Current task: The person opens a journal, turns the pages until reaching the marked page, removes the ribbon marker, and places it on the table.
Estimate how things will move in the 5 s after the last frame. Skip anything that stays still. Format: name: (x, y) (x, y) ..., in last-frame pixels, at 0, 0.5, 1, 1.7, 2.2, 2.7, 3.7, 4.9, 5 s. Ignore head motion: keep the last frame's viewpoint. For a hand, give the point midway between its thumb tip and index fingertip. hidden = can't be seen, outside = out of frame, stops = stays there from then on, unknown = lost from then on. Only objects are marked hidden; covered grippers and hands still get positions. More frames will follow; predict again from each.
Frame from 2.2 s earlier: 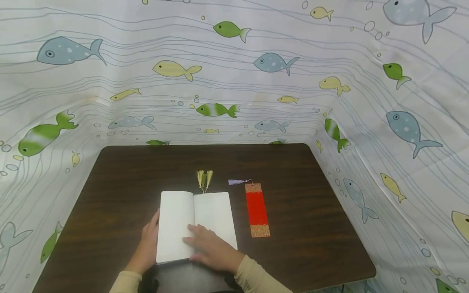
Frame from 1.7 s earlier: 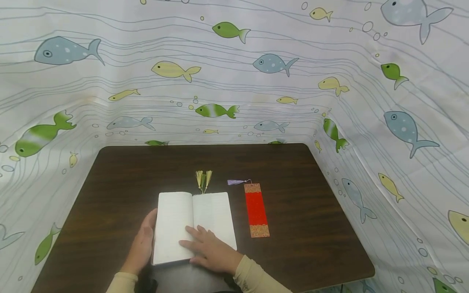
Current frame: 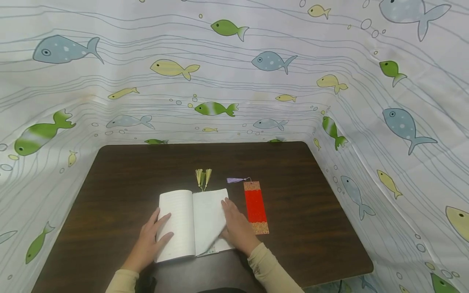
pale green bookmark with yellow tassel: hidden (205, 214) (205, 214) (205, 214) (205, 214) (204, 220) (248, 198) (277, 200) (277, 200)
left hand: (166, 225) (166, 225) (157, 218) (161, 222) (165, 225) stops
right hand: (216, 219) (195, 232) (181, 248) (191, 239) (217, 233) (209, 229) (251, 205) (253, 208) (232, 218)

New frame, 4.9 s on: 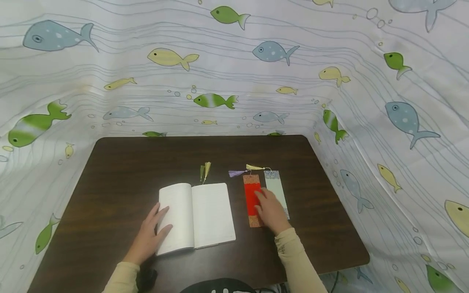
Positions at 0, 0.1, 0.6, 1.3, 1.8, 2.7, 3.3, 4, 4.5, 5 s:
left hand: (165, 218) (165, 217) (163, 218) (163, 216) (159, 214) (164, 216) (164, 216) (165, 215) (156, 210) (158, 212)
right hand: (252, 202) (231, 212) (216, 225) (191, 229) (183, 241) (216, 224) (214, 213) (191, 229) unknown

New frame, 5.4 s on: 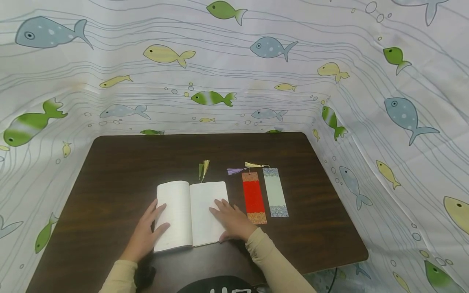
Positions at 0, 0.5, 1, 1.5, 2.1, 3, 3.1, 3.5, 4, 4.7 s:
right hand: (209, 227) (214, 225) (214, 222) (214, 213) (215, 198) (184, 233) (183, 237) (182, 242) (187, 232) (197, 218)

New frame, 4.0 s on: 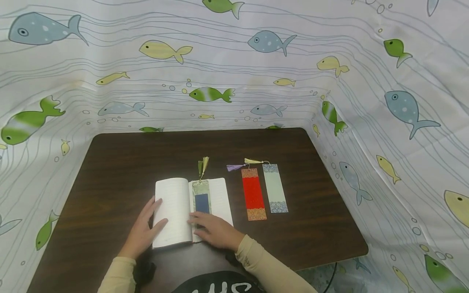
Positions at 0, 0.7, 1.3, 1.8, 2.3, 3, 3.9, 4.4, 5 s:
blue-panel bookmark with green tassel: (202, 204) (202, 205) (201, 204) (217, 199) (276, 180) (301, 188) stops
right hand: (186, 228) (196, 215) (198, 212) (218, 203) (276, 185) (303, 194) (274, 190) (218, 209) (215, 217)

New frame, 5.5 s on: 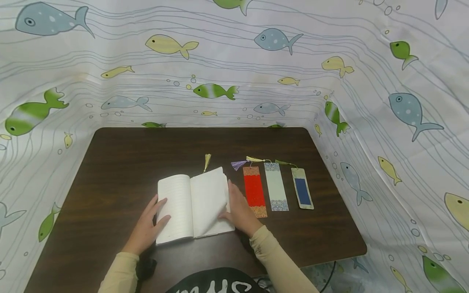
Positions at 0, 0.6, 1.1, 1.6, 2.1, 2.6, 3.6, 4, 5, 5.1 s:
right hand: (218, 201) (203, 214) (183, 235) unknown

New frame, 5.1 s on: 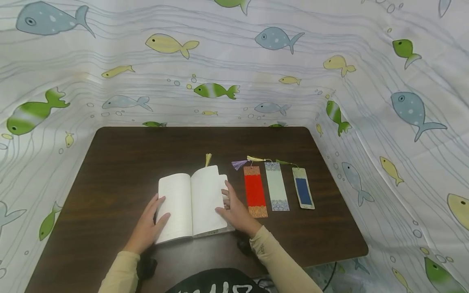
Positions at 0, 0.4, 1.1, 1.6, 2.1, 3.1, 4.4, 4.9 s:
cream bookmark with yellow tassel: hidden (206, 199) (206, 199) (204, 203) (204, 202) (267, 178) (319, 185) (320, 186)
right hand: (214, 197) (200, 206) (182, 234) (199, 211) (201, 211) (270, 182) (324, 190) (260, 183)

